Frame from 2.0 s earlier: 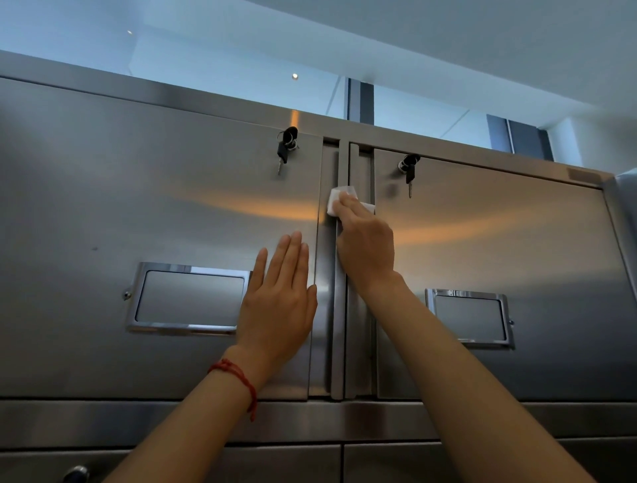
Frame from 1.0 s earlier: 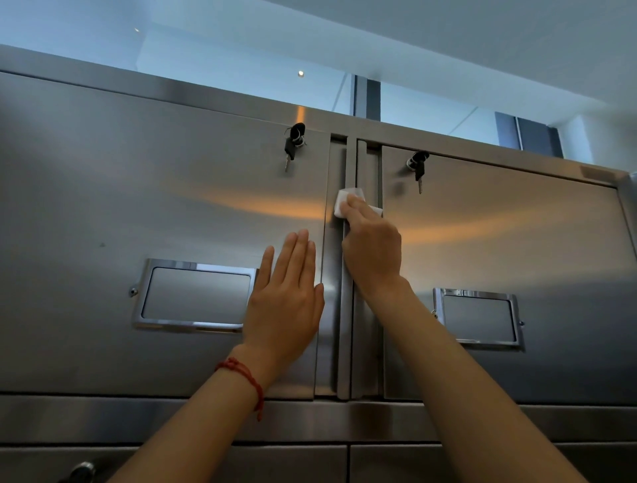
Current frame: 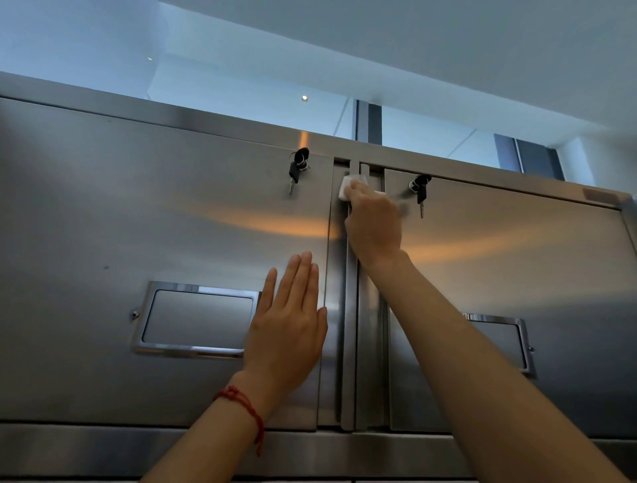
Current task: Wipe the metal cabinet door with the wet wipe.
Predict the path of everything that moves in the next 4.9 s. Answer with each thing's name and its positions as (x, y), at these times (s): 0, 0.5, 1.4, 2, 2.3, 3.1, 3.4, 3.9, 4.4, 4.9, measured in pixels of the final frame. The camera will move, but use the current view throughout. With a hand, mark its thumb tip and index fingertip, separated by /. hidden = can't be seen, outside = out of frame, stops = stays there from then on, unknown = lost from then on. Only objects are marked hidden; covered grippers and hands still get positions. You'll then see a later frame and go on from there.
white wet wipe: (353, 187) (354, 186) (354, 215) (355, 216) (355, 222) (355, 240) (355, 239) (355, 251) stops
right hand: (361, 202)/(351, 186) (360, 200)/(350, 186) (352, 240)/(350, 222) (355, 241)/(350, 222) (355, 250)/(350, 229) (353, 271)/(351, 245) (352, 271)/(352, 245) (352, 287)/(350, 259) (360, 283)/(350, 259) (361, 279)/(349, 259)

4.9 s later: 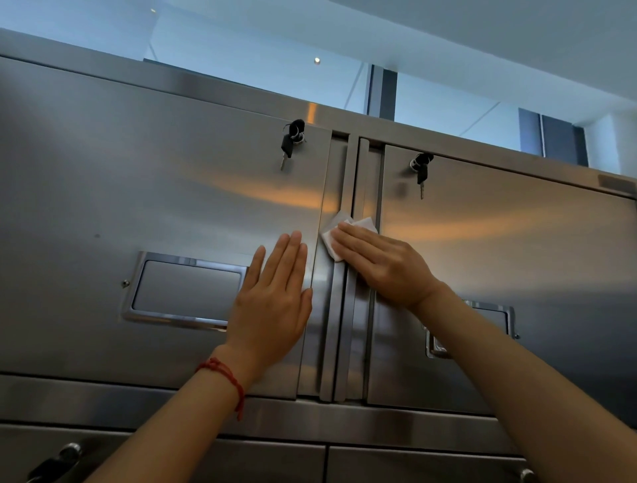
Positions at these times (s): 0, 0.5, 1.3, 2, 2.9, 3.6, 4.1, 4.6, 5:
white wet wipe: (343, 235) (343, 241) (341, 253) (341, 260) (341, 266) (339, 271) (340, 274) (338, 291) (339, 300)
right hand: (351, 260)/(339, 239) (351, 266)/(339, 244) (348, 279)/(339, 256) (343, 283)/(337, 266) (331, 287)/(329, 270) (333, 294)/(331, 279) (334, 296)/(331, 283) (334, 316)/(331, 302) (331, 326)/(330, 312)

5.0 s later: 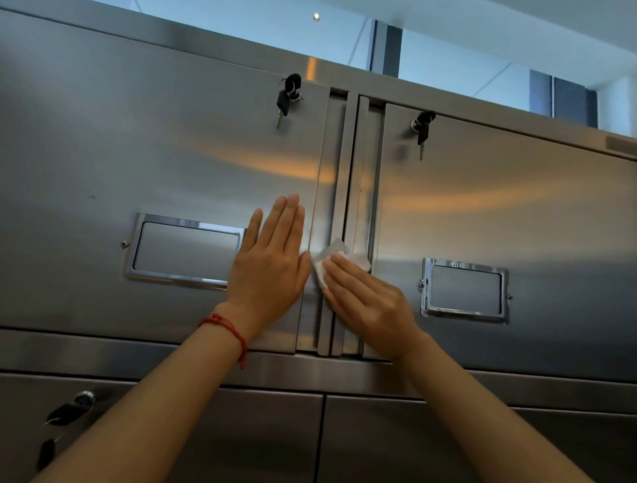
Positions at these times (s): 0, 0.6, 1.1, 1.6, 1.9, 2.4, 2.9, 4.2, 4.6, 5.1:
white wet wipe: (336, 262) (339, 265) (338, 277) (338, 270) (338, 273) (336, 303) (335, 305) (342, 259) (339, 288) (335, 344)
left hand: (309, 246)/(297, 206) (309, 248)/(297, 205) (308, 249)/(297, 204) (308, 247)/(297, 204) (308, 248)/(297, 205) (308, 248)/(297, 204) (307, 249)/(298, 205) (309, 254)/(297, 213) (308, 279)/(298, 240) (283, 372)/(277, 329)
right hand: (329, 286)/(328, 273) (316, 287)/(323, 268) (311, 305)/(320, 281) (315, 292)/(326, 273) (316, 297)/(325, 276) (314, 323)/(321, 305) (312, 328)/(319, 308) (318, 285)/(329, 263) (319, 320)/(327, 291) (318, 386)/(321, 353)

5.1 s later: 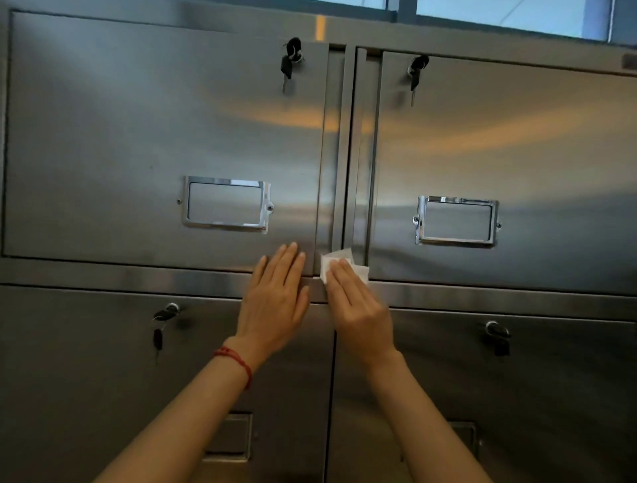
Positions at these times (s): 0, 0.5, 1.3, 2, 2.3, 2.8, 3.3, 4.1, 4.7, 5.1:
white wet wipe: (341, 267) (335, 347) outside outside outside outside outside outside outside outside
left hand: (303, 288)/(297, 258) (299, 373)/(294, 342) outside/(255, 470) outside outside outside outside outside outside outside
right hand: (330, 297)/(330, 273) (327, 385)/(323, 357) outside outside outside outside outside outside outside outside

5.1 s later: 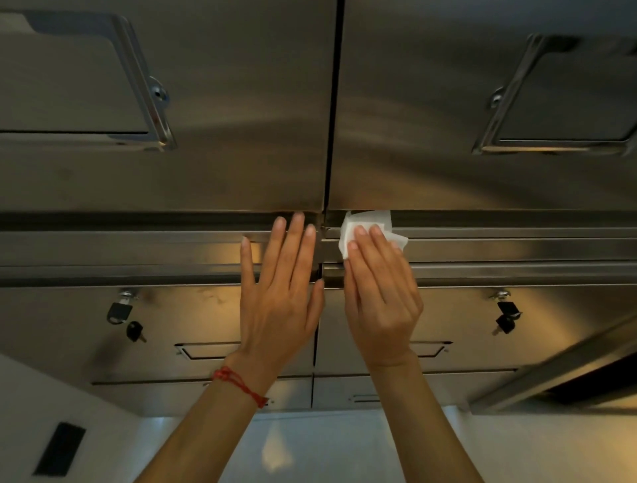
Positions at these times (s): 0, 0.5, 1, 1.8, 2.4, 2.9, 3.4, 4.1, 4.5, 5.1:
white wet wipe: (369, 233) (373, 232) (373, 231) (371, 231) (408, 230) (402, 230) (394, 230) (413, 231) (434, 231) (480, 232)
left hand: (317, 270)/(302, 222) (318, 266)/(300, 219) (324, 270)/(306, 217) (327, 272)/(304, 219) (328, 273)/(304, 217) (330, 275)/(305, 218) (329, 275)/(304, 219) (373, 226)/(369, 164) (363, 215)/(372, 154) (369, 217)/(374, 154)
right hand: (349, 255)/(356, 237) (352, 250)/(355, 231) (353, 253)/(356, 233) (355, 253)/(357, 231) (384, 252)/(392, 234) (378, 252)/(385, 232) (373, 252)/(379, 232) (391, 254)/(398, 233) (408, 253)/(418, 233) (451, 254)/(461, 235)

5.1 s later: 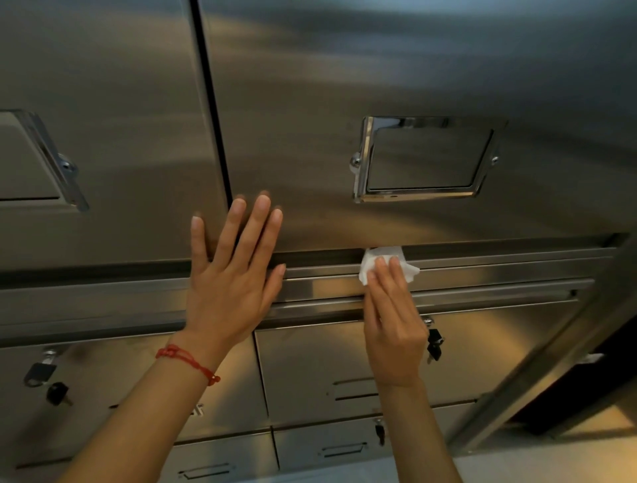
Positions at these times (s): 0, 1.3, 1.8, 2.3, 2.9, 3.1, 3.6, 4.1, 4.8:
white wet wipe: (386, 265) (389, 264) (398, 263) (402, 264) (383, 265) (394, 264) stops
left hand: (282, 258)/(273, 205) (286, 260)/(275, 205) (285, 262)/(272, 206) (287, 263)/(272, 206) (294, 265)/(270, 208) (306, 271)/(280, 219) (342, 338)/(323, 293) (335, 349)/(322, 297) (334, 348)/(329, 295)
right hand: (365, 286)/(371, 269) (370, 287)/(376, 267) (378, 287)/(385, 268) (381, 287)/(388, 268) (365, 288)/(371, 270) (376, 290)/(382, 269) (379, 288)/(383, 267) (376, 285)/(380, 268) (377, 282)/(382, 265)

